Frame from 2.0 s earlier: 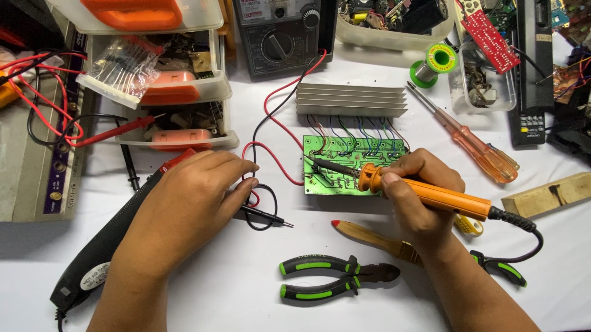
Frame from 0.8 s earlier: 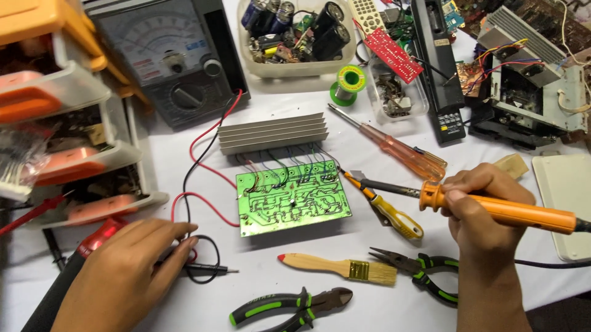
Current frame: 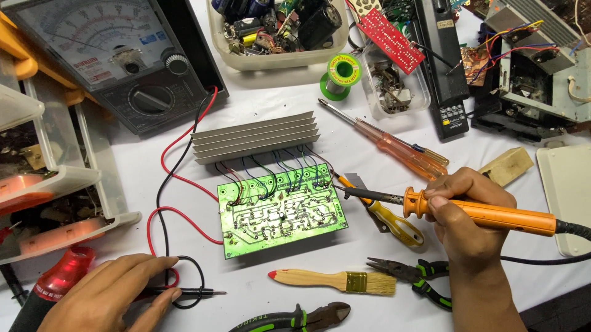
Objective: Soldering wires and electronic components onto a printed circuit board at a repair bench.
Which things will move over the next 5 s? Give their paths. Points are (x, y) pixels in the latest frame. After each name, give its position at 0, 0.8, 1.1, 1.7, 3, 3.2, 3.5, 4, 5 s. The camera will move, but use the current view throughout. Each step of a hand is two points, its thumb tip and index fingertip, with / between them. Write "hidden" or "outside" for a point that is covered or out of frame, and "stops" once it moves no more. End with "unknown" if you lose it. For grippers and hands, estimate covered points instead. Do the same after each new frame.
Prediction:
orange soldering iron: (452, 209) (452, 211) (449, 217) (447, 222) (445, 224) (446, 224) (448, 224) (493, 209) (505, 212)
left hand: (176, 291)/(176, 260) (176, 292)/(173, 259) (175, 292)/(173, 259) (175, 291)/(174, 259) (174, 292)/(174, 258) (174, 293)/(173, 258) (175, 293)/(174, 259) (145, 287)/(155, 272) outside
right hand: (437, 202)/(435, 203) (438, 207)/(435, 204) (433, 212)/(431, 209) (430, 217)/(432, 213) (428, 216)/(430, 212) (431, 216)/(431, 211) (434, 219)/(435, 211) (486, 208)/(481, 200) (492, 202)/(494, 202)

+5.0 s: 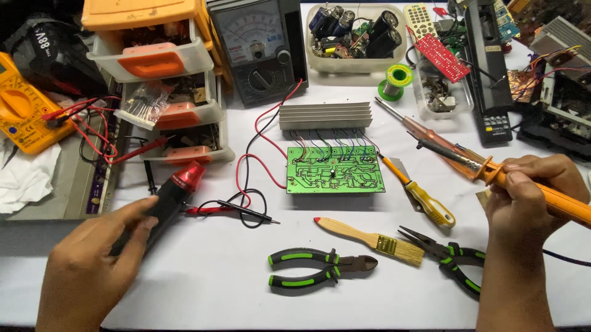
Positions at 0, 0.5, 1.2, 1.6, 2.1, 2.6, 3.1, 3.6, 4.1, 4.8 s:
orange soldering iron: (526, 187) (525, 187) (508, 195) (536, 204) (535, 205) (517, 200) (499, 186) (484, 183) (473, 181) (471, 182)
thin silver solder wire: hidden hidden hidden outside outside (373, 106) (368, 129) (371, 140) (371, 146) (372, 148)
left hand: (151, 223)/(151, 193) (322, 39)/(342, 39) outside outside outside (368, 111)/(378, 109) (360, 138)/(366, 136) (360, 145)/(354, 146) (358, 149)/(348, 151) (359, 148)/(345, 151)
right hand: (514, 177)/(518, 179) (517, 176)/(518, 179) (497, 186)/(497, 184) (523, 193)/(522, 187) (521, 192)/(521, 187) (502, 191)/(501, 186) (484, 177)/(484, 181) (469, 174)/(470, 179) (457, 172)/(460, 180) (455, 173)/(456, 178)

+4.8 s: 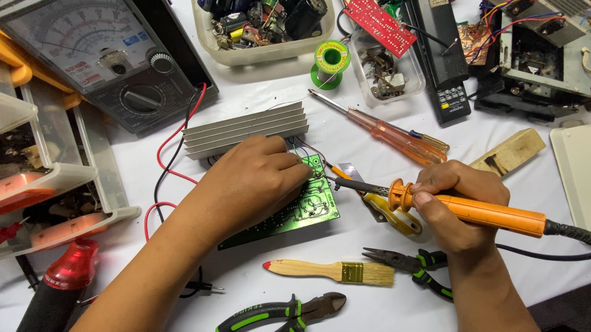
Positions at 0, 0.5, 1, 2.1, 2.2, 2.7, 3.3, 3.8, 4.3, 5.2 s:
orange soldering iron: (440, 204) (439, 203) (439, 203) (440, 204) (438, 204) (439, 203) (439, 205) (439, 204) (439, 204) (532, 192)
thin silver solder wire: (316, 173) (316, 173) (316, 173) (317, 173) (317, 173) (316, 172) (316, 173) (317, 173) (317, 174) (230, 169)
left hand: (300, 175)/(282, 186) (297, 174)/(282, 186) (297, 174)/(283, 186) (294, 174)/(283, 186) (297, 174)/(284, 187) (299, 173)/(285, 183) (301, 176)/(286, 185) (302, 178)/(286, 186) (302, 178)/(287, 186) (212, 157)/(209, 155)
right hand: (420, 195)/(422, 198) (420, 194)/(420, 197) (420, 193)/(422, 197) (422, 195)/(422, 197) (420, 195)/(421, 197) (421, 194)/(422, 198) (421, 195)/(423, 199) (421, 194)/(423, 198) (420, 194)/(421, 197) (525, 189)/(517, 182)

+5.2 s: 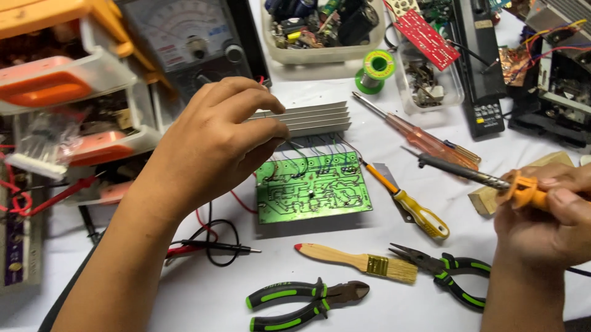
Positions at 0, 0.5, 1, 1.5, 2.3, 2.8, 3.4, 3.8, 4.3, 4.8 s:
orange soldering iron: (565, 203) (550, 214) (429, 212) (364, 208) (346, 209) stops
green solder spool: (375, 72) (374, 87) (376, 95) stops
thin silver solder wire: (294, 146) (249, 156) (240, 163) (240, 169) (245, 179) (245, 181) (245, 183) (247, 184) (247, 183) (244, 178)
left hand: (280, 134)/(279, 131) (225, 153)/(230, 152) (209, 177)/(217, 174) (221, 179)/(223, 181) (226, 181)/(231, 181) (227, 180)/(229, 183) (228, 181)/(231, 184) (229, 181)/(233, 185) (226, 181)/(231, 184) (225, 178)/(229, 179)
right hand: (559, 199)/(551, 193) (544, 207)/(532, 202) (412, 199)/(414, 204) (346, 192)/(347, 194) (327, 197)/(329, 200) stops

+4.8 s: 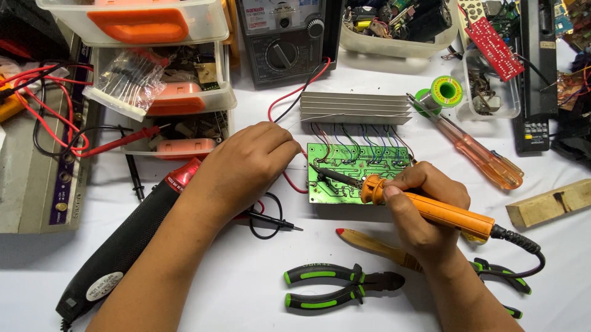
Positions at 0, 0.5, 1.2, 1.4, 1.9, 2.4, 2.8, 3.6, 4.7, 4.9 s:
orange soldering iron: (409, 201) (409, 200) (415, 202) (445, 207) (537, 243) (459, 228) (432, 223) (428, 224) stops
thin silver solder wire: (304, 155) (304, 155) (303, 154) (304, 152) (313, 158) (311, 166) (308, 166) (306, 166) (303, 162) (306, 167)
left hand: (285, 152)/(289, 153) (285, 154)/(288, 153) (285, 152)/(289, 153) (274, 149)/(288, 152) (297, 154)/(304, 152) (289, 163)/(298, 164) (287, 164)/(295, 165) (272, 165)/(292, 166) (289, 162)/(296, 152) (297, 179)/(295, 174)
right hand: (392, 185)/(391, 190) (393, 185)/(392, 189) (399, 184)/(398, 189) (430, 193)/(430, 193) (531, 240)/(526, 225) (442, 215)/(438, 217) (414, 209)/(413, 214) (409, 211)/(407, 215) stops

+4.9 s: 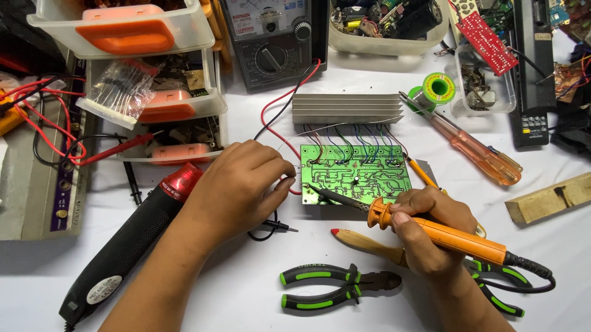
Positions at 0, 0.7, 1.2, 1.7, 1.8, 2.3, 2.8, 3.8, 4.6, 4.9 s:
left hand: (288, 181)/(286, 176) (278, 174)/(280, 170) (269, 169)/(281, 160) (268, 167)/(271, 165) (268, 167)/(272, 166) (271, 164)/(273, 164) stops

